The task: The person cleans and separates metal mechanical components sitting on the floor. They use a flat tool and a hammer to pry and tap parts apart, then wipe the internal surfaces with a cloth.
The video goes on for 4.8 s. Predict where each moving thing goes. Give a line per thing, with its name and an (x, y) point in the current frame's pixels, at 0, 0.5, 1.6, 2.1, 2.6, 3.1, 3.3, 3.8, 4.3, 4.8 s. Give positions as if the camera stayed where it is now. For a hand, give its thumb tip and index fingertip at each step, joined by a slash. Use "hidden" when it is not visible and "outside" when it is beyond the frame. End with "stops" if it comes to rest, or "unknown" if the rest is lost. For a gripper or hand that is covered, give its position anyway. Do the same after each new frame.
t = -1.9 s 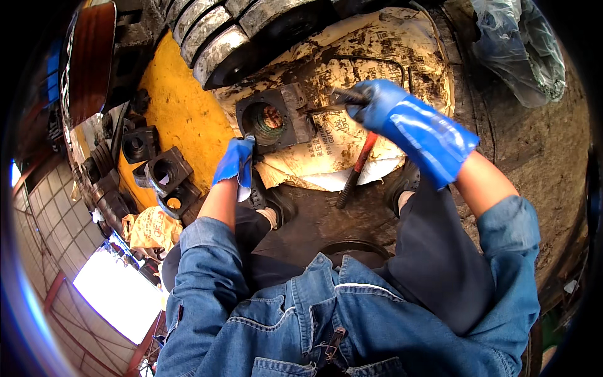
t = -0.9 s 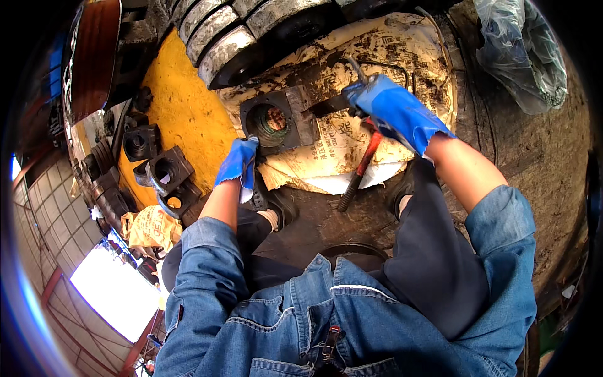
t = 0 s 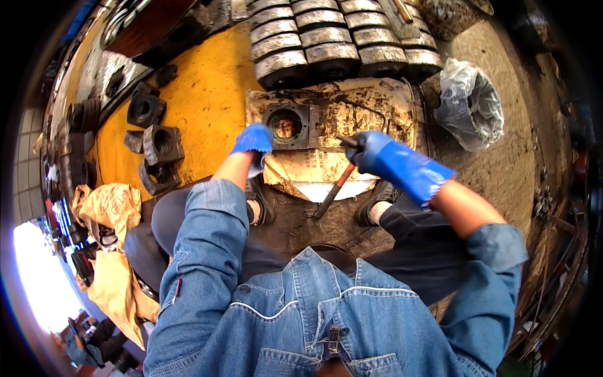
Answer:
flat metal scraper blade: (349, 142) (304, 161) (323, 115) (315, 156) (290, 156) (286, 146) (295, 140) (316, 124) (285, 113) (310, 111)
thin metal punch rod: (333, 147) (298, 187) (320, 130) (308, 144) (297, 157) (286, 171) (273, 148) (342, 163) hidden hidden
left hand: (272, 138)/(265, 137) (244, 87)/(238, 92) (240, 82)/(235, 81) (231, 89)/(228, 84) (236, 89)/(232, 85) (229, 87)/(224, 88) (225, 96)/(222, 88) (225, 85)/(217, 90) (225, 83)/(218, 88) (236, 84)/(232, 85)
right hand: (350, 152)/(351, 152) (312, 186)/(313, 174) (330, 131)/(333, 127) (341, 174)/(334, 165) (307, 172)/(313, 158) (293, 156)/(301, 150) (285, 146)/(292, 138) (334, 141)/(340, 133) (302, 122)/(313, 118) (309, 118)/(317, 112)

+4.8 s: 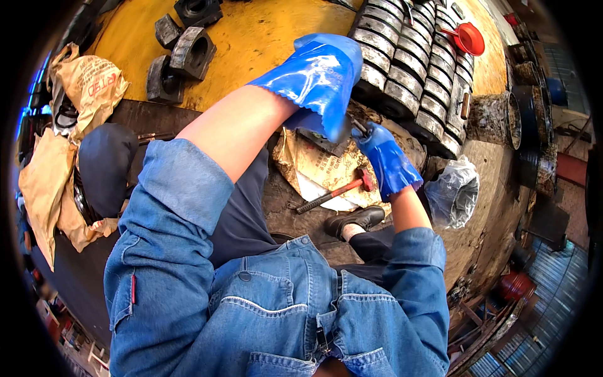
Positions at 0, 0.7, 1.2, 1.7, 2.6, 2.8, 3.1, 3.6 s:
flat metal scraper blade: (358, 126) (361, 137) (362, 145) (473, 212) (454, 198) (427, 172) (357, 140) hidden
thin metal punch rod: hidden hidden (369, 154) (465, 229) (436, 197) (428, 189) (364, 155) (355, 95)
left hand: (350, 71)/(340, 66) (338, 77)/(337, 68) (350, 78)/(343, 73) (348, 72)/(334, 64) (347, 74)/(333, 67) (347, 66)/(331, 60) (349, 64)/(335, 59) (340, 63)/(329, 55)
right hand: (356, 132)/(361, 131) (357, 121)/(364, 131) (383, 145)/(377, 145) (472, 217)/(466, 215) (442, 197)/(442, 198) (431, 176)/(428, 177) (372, 146)/(367, 150) (348, 118)/(349, 116)

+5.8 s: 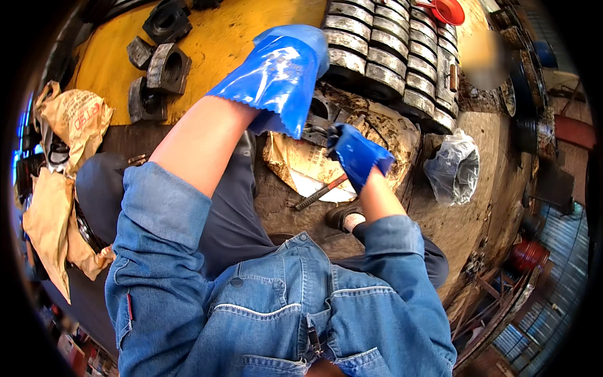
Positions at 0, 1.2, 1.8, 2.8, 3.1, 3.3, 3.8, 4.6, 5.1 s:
flat metal scraper blade: (322, 125) (420, 149) hidden hidden hidden hidden (407, 129) (448, 181) (355, 131)
thin metal punch rod: hidden (422, 165) hidden hidden hidden hidden hidden hidden (379, 158)
left hand: (315, 59)/(302, 53) (312, 56)/(298, 53) (298, 66)/(301, 55) (307, 61)/(302, 53) (307, 60)/(300, 53) (310, 59)/(300, 53) (315, 56)/(303, 52) (314, 61)/(299, 56) (309, 49)/(293, 46)
right hand: (335, 125)/(334, 125) (425, 167)/(424, 164) (336, 133)/(336, 129) (312, 118)/(310, 115) (311, 122)/(310, 119) (315, 117)/(315, 115) (427, 137)/(421, 131) (439, 195)/(442, 195) (377, 148)/(371, 141)

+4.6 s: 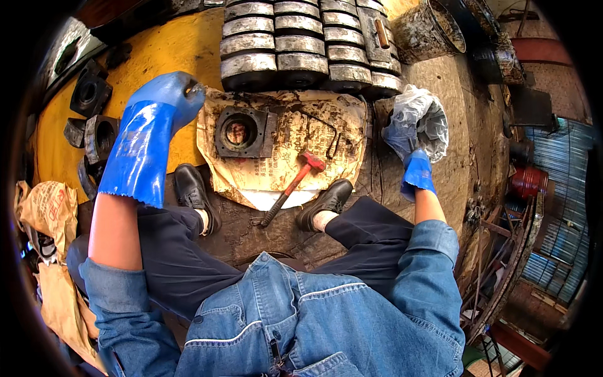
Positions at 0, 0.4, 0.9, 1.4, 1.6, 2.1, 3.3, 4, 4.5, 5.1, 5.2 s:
flat metal scraper blade: (415, 141) (286, 130) hidden hidden hidden hidden (379, 110) (395, 138) (343, 145) (337, 138) (336, 137)
thin metal punch rod: hidden (309, 154) (274, 140) (247, 129) (246, 124) hidden (391, 152) hidden hidden (306, 149) (305, 148)
left hand: (197, 88)/(188, 87) (185, 81)/(176, 82) (181, 101)/(181, 84) (181, 100)/(180, 89) (185, 98)/(183, 87) (190, 93)/(187, 85) (200, 83)/(194, 81) (196, 89)/(187, 88) (194, 92)/(184, 92) (198, 129)/(191, 126) (198, 130)/(193, 126)
right hand: (409, 160)/(412, 158) (312, 140)/(305, 135) (251, 133)/(250, 128) (270, 130)/(270, 124) (267, 138)/(270, 131) (258, 149)/(258, 147) (396, 129)/(384, 127) (396, 147)/(401, 148) (337, 151)/(341, 147) (311, 143)/(327, 136) (296, 141)/(308, 134)

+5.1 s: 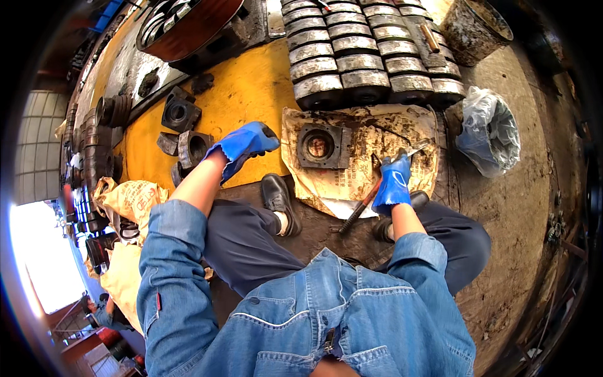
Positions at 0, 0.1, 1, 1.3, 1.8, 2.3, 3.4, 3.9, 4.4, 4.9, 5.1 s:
square metal bearing housing: (324, 147) (324, 147) (328, 140) (324, 144) (339, 148) (251, 123) hidden (202, 118) stops
left hand: (278, 142)/(274, 140) (279, 143)/(276, 140) (311, 133)/(306, 141) (301, 131)/(311, 133) (327, 140)/(335, 142) (226, 128)/(233, 125) (224, 77)/(238, 72) (297, 109)/(293, 104) (280, 95)/(277, 89) (271, 95)/(268, 87) (269, 98)/(267, 89)
right hand: (387, 156)/(402, 150) (373, 154)/(385, 148) (312, 152)/(316, 149) (337, 156)/(336, 150) (354, 147)/(352, 142) (242, 122)/(245, 116) (341, 178)/(336, 167) (365, 186)/(365, 186) (359, 187)/(359, 181) (331, 199)/(333, 190) (332, 198)/(334, 192)

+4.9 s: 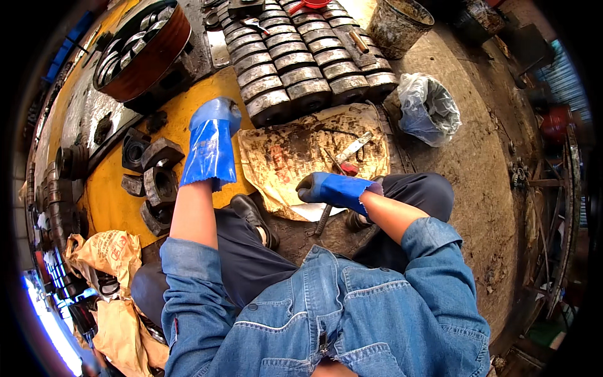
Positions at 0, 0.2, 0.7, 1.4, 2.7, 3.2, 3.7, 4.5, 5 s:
rounded-top metal bearing housing: (382, 85) (382, 85) (382, 85) (381, 86) (393, 105) (331, 117) (296, 150) (283, 136) (283, 136)
left hand: (234, 111)/(229, 105) (232, 113)/(228, 107) (249, 117)/(245, 107) (296, 130)/(293, 117) (406, 91)/(401, 91) (344, 101)/(335, 108) (292, 135)/(282, 136) (287, 126)/(277, 125) (291, 161)/(289, 160)
right hand: (302, 196)/(301, 191) (303, 195)/(303, 191) (327, 140)/(331, 146) (391, 97)/(386, 91) (382, 126)/(378, 123) (320, 142)/(316, 139) (291, 172)/(280, 162) (328, 142)/(335, 140) (341, 186)/(347, 178)

